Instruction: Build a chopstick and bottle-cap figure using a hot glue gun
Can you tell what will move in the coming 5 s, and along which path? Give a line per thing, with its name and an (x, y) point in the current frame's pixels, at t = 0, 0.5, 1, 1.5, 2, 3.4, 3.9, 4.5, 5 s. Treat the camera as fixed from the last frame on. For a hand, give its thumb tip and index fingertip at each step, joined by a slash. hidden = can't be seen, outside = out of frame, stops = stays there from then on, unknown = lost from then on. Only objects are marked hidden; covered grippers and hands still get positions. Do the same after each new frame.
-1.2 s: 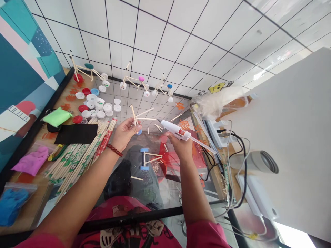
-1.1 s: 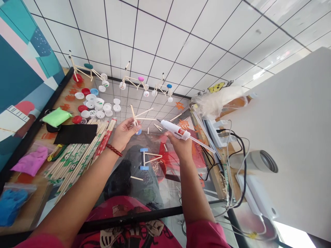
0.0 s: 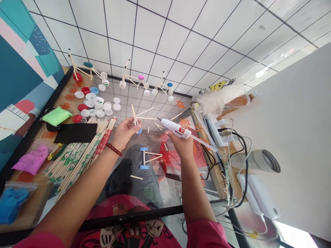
white hot glue gun: (176, 128) (173, 129) (175, 129) (178, 128) (187, 125) (177, 127) stops
left hand: (142, 125)/(139, 121) (142, 125)/(138, 120) (142, 126)/(137, 119) (141, 126)/(136, 119) (142, 127)/(138, 120) (141, 128)/(136, 120) (141, 132)/(136, 117) (143, 136)/(139, 119) (141, 133)/(138, 119)
right hand: (165, 131)/(169, 131) (164, 132)/(167, 132) (165, 132)/(168, 131) (166, 132)/(170, 134) (179, 126)/(179, 127) (171, 130)/(171, 128) (159, 148)/(162, 141) (145, 122)/(144, 124) (146, 121)/(146, 125)

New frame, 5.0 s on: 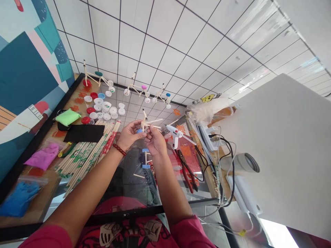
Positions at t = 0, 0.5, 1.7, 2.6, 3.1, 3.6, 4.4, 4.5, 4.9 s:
left hand: (146, 134)/(143, 122) (141, 128)/(138, 127) unknown
right hand: (150, 125)/(150, 128) (151, 127)/(149, 129) (154, 130)/(154, 127) (160, 146)/(156, 145) stops

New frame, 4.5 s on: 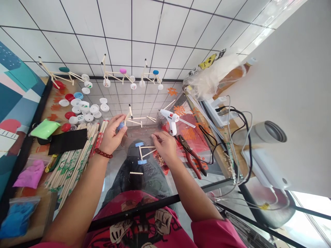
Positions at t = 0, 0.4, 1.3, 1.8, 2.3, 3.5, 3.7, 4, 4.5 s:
left hand: (126, 127)/(127, 116) (129, 130)/(125, 114) (113, 120)/(107, 109) (132, 128)/(117, 106) (136, 122)/(127, 108) (131, 119)/(132, 115) (131, 119)/(131, 114) (131, 120)/(131, 115) (133, 122)/(131, 114)
right hand: (154, 136)/(152, 136) (154, 136)/(152, 136) (156, 133)/(154, 134) (145, 132)/(145, 122) (144, 128)/(141, 121) stops

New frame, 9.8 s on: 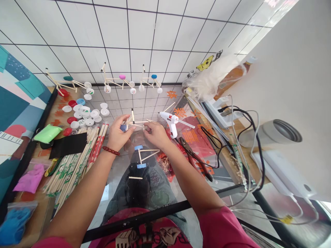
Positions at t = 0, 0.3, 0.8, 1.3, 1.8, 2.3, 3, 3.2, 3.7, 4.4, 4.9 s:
chopstick frame with one blue wheel: (133, 123) (133, 124) (133, 124) (132, 122) (132, 123) (133, 125) (133, 125) (133, 125) (133, 125) (123, 133) (126, 136)
short chopstick piece: (143, 127) (143, 127) (143, 127) (143, 127) (143, 128) (143, 128) hidden hidden hidden (144, 143) (145, 147)
left hand: (134, 127)/(130, 116) (133, 126)/(130, 116) (134, 126)/(130, 116) (133, 124)/(130, 118) (135, 128)/(130, 115) (120, 126)/(114, 109) (133, 214)/(137, 217) (129, 195)/(131, 185) (125, 150)/(138, 143) (118, 152)/(121, 145) (120, 153)/(125, 149)
right hand: (145, 131)/(142, 126) (145, 132)/(142, 127) (145, 132)/(143, 128) (145, 132)/(142, 127) (144, 132)/(142, 126) (150, 137)/(149, 135) (159, 141)/(162, 148) (159, 142)/(162, 148) (159, 137)/(161, 141) (146, 153)/(145, 131) (142, 157)/(140, 143)

